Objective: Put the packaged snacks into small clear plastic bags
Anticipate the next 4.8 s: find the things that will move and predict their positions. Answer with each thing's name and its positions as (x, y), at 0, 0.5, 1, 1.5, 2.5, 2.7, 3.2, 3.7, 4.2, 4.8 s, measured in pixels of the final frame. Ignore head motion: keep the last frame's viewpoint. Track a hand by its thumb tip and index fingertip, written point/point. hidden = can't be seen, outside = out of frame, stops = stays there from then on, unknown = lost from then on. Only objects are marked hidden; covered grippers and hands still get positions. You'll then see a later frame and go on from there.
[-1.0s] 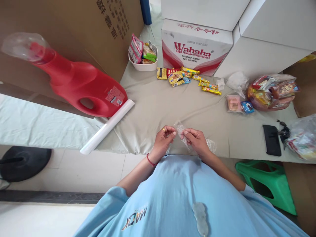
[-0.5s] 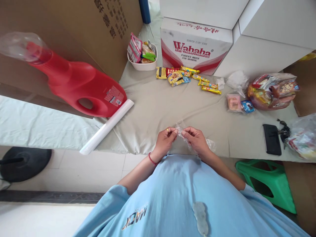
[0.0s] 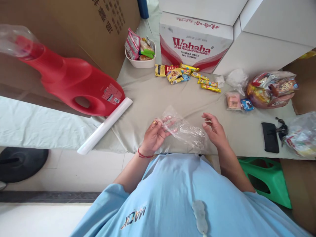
clear plastic wrap sheet: (183, 130) (180, 120) (179, 122) (179, 117) (186, 132) (185, 128) (183, 125) (186, 130) (187, 131) (185, 126)
left hand: (163, 122)/(161, 126) (155, 114)/(153, 120) (160, 116)/(156, 121) (165, 122)/(167, 128) (177, 130)/(173, 131) (170, 139)/(169, 132) (175, 114)/(176, 123) (170, 114)/(169, 120) (176, 113)/(177, 118) (160, 104)/(163, 112)
right hand: (202, 124)/(202, 116) (196, 131)/(196, 129) (203, 120)/(199, 122) (194, 129)/(190, 131) (190, 124)/(190, 122) (187, 121)/(184, 123) (188, 116)/(185, 118) (204, 113)/(203, 116) (200, 114)/(199, 117) (211, 116)/(211, 119)

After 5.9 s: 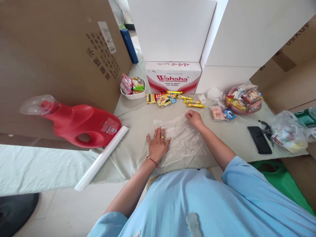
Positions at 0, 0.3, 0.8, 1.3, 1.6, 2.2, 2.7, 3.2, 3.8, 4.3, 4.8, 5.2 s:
yellow snack packet: (162, 101) (162, 101) (162, 101) (162, 101) (162, 101) (162, 102) (174, 127) (167, 127) (166, 127) (175, 135) (177, 134) (176, 137)
yellow snack packet: (165, 104) (165, 104) (165, 104) (165, 104) (165, 104) (172, 116) (179, 129) (192, 125) (206, 125) stops
right hand: (186, 115)/(185, 117) (199, 115)/(199, 118) (203, 146)/(203, 143) (187, 162)/(179, 162) (189, 127)/(185, 128) (168, 101)/(163, 100) (180, 127)/(178, 125) (195, 123)/(193, 122) (168, 133)/(161, 125) (179, 130)/(177, 128) (178, 139)/(172, 131) (202, 129)/(200, 122)

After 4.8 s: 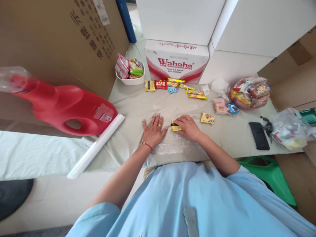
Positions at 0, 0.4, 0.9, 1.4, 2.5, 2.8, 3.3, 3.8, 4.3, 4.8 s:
clear plastic wrap sheet: (178, 134) (178, 134) (178, 134) (178, 134) (176, 131) (176, 126) (174, 122) (172, 122) (173, 123) (178, 122)
yellow snack packet: (208, 118) (206, 119) (191, 121) (176, 127) (175, 127) (175, 127) (175, 127) (172, 128) (176, 128) (177, 127)
right hand: (178, 131)/(172, 123) (202, 123)/(201, 115) (194, 116)/(190, 116) (175, 132)/(172, 120) (193, 151)/(190, 146) (194, 140)/(191, 142) (189, 122)/(191, 126) (174, 127)/(170, 125) (177, 121)/(172, 121) (178, 112)/(179, 111)

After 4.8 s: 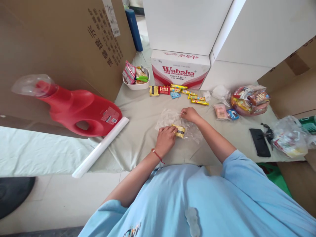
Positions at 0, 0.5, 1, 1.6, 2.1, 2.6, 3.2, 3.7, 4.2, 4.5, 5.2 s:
clear plastic wrap sheet: (180, 126) (176, 130) (173, 130) (173, 131) (178, 133) (180, 134) (182, 129) (185, 125) (228, 124) stops
yellow snack packet: (179, 132) (175, 131) (175, 131) (174, 133) (175, 130) (175, 130) (180, 127) (185, 125) (228, 124) stops
yellow snack packet: (179, 131) (175, 130) (174, 130) (174, 131) (175, 129) (175, 128) (180, 126) (185, 124) (228, 124) stops
left hand: (175, 134)/(179, 131) (168, 133)/(174, 131) (160, 123)/(161, 126) (163, 131)/(161, 129) (175, 138)/(178, 130) (175, 138)/(179, 129) (172, 148)/(175, 142) (158, 152)/(160, 148) (158, 152)/(161, 148) (158, 152)/(160, 148) (147, 106)/(146, 102)
right hand: (180, 116)/(181, 116) (179, 135)/(172, 129) (178, 135)/(171, 132) (180, 134)/(173, 131) (184, 132)/(178, 132) (189, 140)/(189, 139) (168, 127)/(170, 126) (187, 128)/(186, 123) (234, 123)/(232, 122) (239, 114)/(237, 110) (203, 137)/(200, 136)

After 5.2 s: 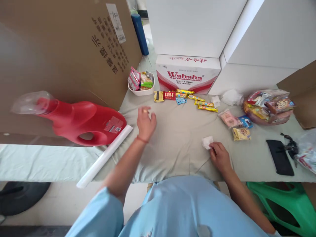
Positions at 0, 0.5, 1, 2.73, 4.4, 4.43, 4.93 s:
white plastic bowl: (142, 87) (143, 90) (162, 110) (173, 139) (175, 147) (175, 147) (179, 145)
bunch of assorted snack packets: (140, 80) (141, 85) (160, 104) (178, 103) stops
red bowl filled with snacks: (268, 107) (268, 107) (268, 107) (269, 105) (288, 83) (288, 83) (284, 84)
small white tissue: (207, 142) (209, 148) (209, 148) (198, 145) stops
left hand: (152, 114)/(151, 109) (146, 102)/(146, 98) (164, 119)/(162, 118) (160, 154)/(160, 153) (169, 168)/(167, 164) (169, 168)/(168, 163) (173, 165)/(171, 160)
right hand: (211, 148)/(208, 146) (213, 154)/(210, 152) (214, 154)/(211, 152) (254, 120)/(257, 117) (268, 93)/(270, 89) unknown

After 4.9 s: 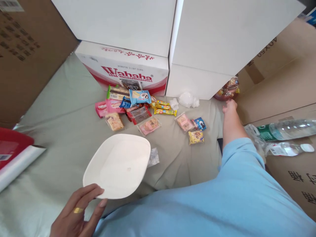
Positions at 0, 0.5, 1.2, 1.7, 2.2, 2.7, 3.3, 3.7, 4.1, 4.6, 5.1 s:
clear plastic wrap sheet: (196, 137) (196, 137) (196, 137) (195, 138) (197, 135) (201, 109) stops
yellow snack packet: (196, 137) (196, 137) (196, 137) (195, 138) (197, 135) (201, 109) stops
yellow snack packet: (196, 137) (196, 137) (196, 137) (195, 138) (197, 135) (201, 109) stops
white plastic bowl: (118, 166) (141, 153) (218, 107) (205, 110) stops
blue snack packet: (199, 124) (199, 124) (199, 124) (199, 124) (199, 124) (199, 124) (199, 125) (219, 120) (208, 113) (206, 114) (208, 116)
left hand: (102, 201)/(102, 191) (128, 179)/(129, 173) (146, 174)/(151, 165) (131, 183)/(137, 172) (130, 182)/(137, 172) stops
right hand: (228, 99)/(227, 96) (221, 97)/(220, 94) (223, 119)/(225, 119) (203, 131)/(203, 136) (205, 128)/(207, 129) (207, 103)/(210, 105) (199, 122)/(202, 124) (219, 117)/(218, 116) (208, 113)/(207, 112) (210, 111)/(210, 111) (182, 125)/(185, 125)

